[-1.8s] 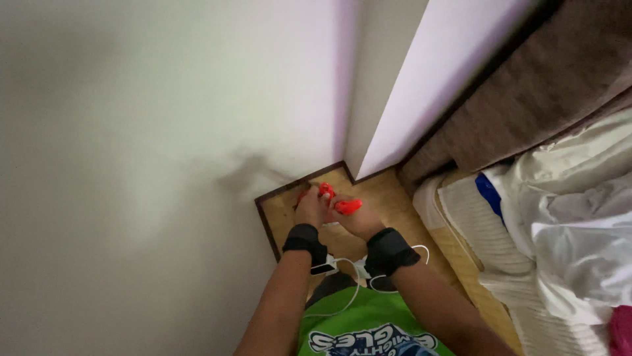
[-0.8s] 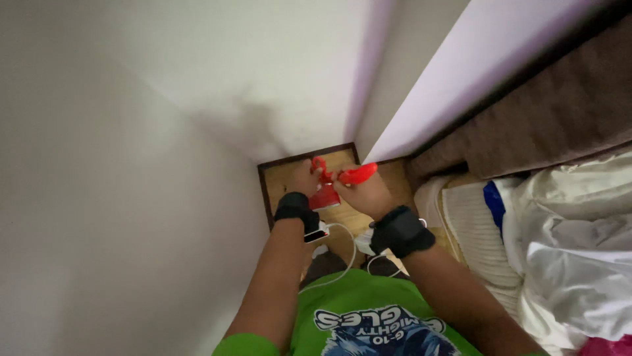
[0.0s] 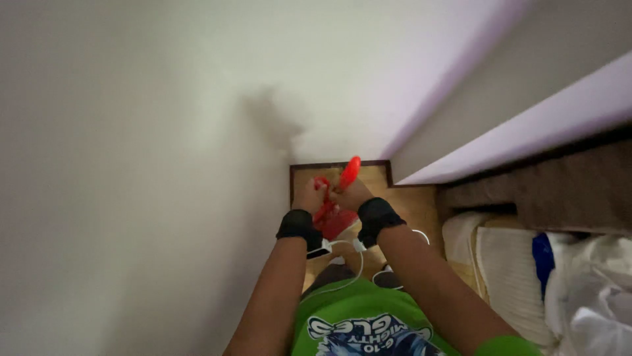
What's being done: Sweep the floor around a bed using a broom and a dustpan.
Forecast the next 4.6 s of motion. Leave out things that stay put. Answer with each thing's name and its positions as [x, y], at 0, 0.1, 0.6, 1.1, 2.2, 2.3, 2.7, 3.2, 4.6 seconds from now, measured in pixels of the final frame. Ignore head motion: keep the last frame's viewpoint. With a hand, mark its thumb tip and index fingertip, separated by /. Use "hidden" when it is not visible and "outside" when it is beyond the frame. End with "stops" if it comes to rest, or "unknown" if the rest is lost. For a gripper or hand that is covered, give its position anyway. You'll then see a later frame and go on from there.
red broom: [342, 186] [340, 181] [348, 189] [348, 193] [416, 256] [428, 262] [470, 271] [441, 262] outside
red long-handled dustpan: [334, 220] [334, 219] [349, 226] [346, 223] [347, 247] [344, 251] [357, 265] [362, 277] outside
left hand: [325, 186]/[318, 185] [322, 190]/[318, 189] [335, 196]/[335, 196] [331, 204]/[338, 192] [336, 242]/[330, 235] [327, 240]/[323, 243] [339, 260]/[333, 252] [335, 280]/[328, 270] outside
right hand: [330, 193]/[333, 193] [328, 192]/[334, 191] [334, 195]/[341, 194] [338, 200]/[337, 200] [433, 250]/[431, 249] [447, 255]/[445, 253] [482, 261]/[483, 262] [446, 260]/[444, 259] outside

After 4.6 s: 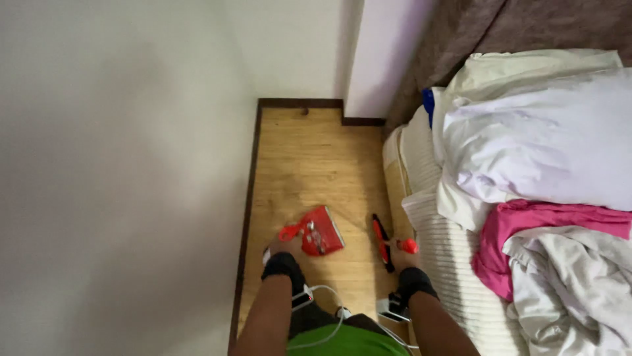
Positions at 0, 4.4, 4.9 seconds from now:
red long-handled dustpan: [318, 231] hidden outside

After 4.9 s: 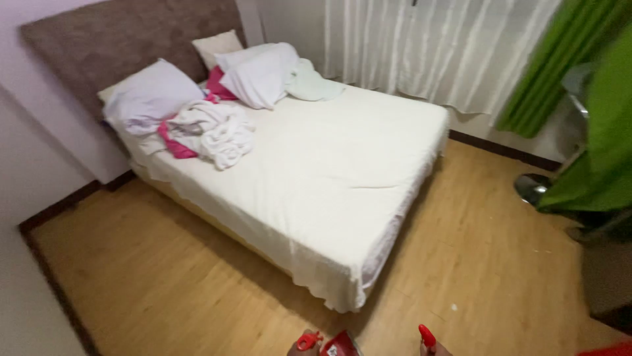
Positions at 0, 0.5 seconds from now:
red long-handled dustpan: [337, 346] [414, 351]
left hand: [322, 339]/[319, 331] [389, 338]/[385, 329]

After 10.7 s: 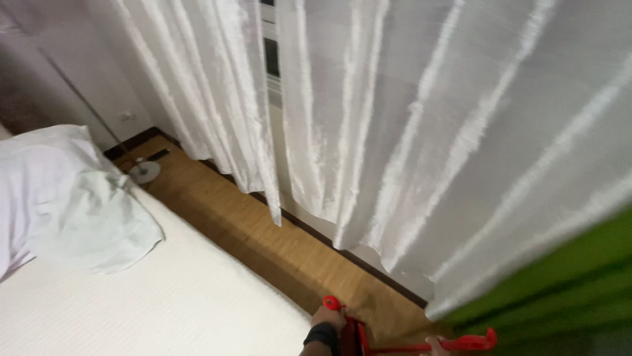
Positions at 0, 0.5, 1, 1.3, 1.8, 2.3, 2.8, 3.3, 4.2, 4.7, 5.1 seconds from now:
red broom: [410, 348] [381, 272] [384, 272] [378, 248] [367, 257] [360, 238] [391, 280] [409, 285] [386, 317] outside outside
red long-handled dustpan: [348, 336] [337, 297] [352, 305] [342, 297] [323, 279] [318, 283] [347, 305] [372, 316] [364, 355] outside outside
left hand: [345, 313]/[336, 315] [321, 279]/[315, 291] [321, 287]/[317, 302] [315, 285]/[311, 299] [306, 277]/[301, 280] [305, 283]/[300, 287] [324, 293]/[318, 300] [353, 306]/[350, 318] [345, 335]/[343, 351] outside outside
right hand: [424, 333]/[421, 334] [388, 258]/[387, 263] [384, 256]/[384, 260] [378, 234]/[380, 240] [370, 257]/[369, 255] [353, 243]/[355, 246] [386, 263]/[389, 269] [410, 270]/[412, 277] [386, 307]/[393, 318] [431, 351]/outside [445, 354]/outside

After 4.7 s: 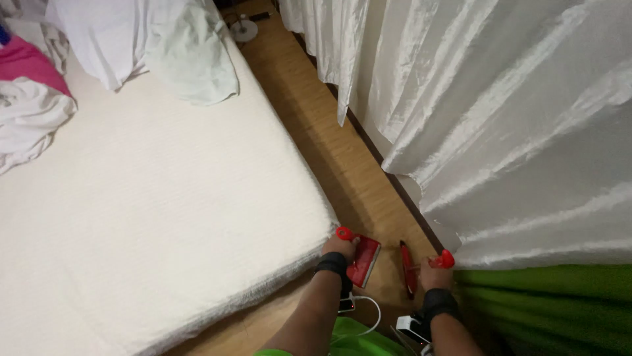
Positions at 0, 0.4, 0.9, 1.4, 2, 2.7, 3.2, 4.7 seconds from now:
red broom: [416, 267] [428, 275] [402, 288] [356, 299] [332, 310] [334, 308] [335, 302] [330, 314]
red long-handled dustpan: [361, 260] [371, 276] [345, 294] [308, 312] [288, 320] [293, 321] [293, 315] [290, 321]
left hand: [359, 238]/[350, 239] [361, 255]/[361, 262] [328, 273]/[319, 279] [288, 292]/[283, 295] [270, 304]/[264, 304] [272, 307]/[267, 302] [272, 300]/[268, 302] [270, 307]/[265, 302]
right hand: [425, 257]/[425, 264] [436, 264]/[438, 268] [406, 272]/[409, 278] [355, 285]/[358, 291] [335, 297]/[338, 297] [336, 297]/[340, 301] [337, 290]/[341, 288] [334, 301]/[336, 303]

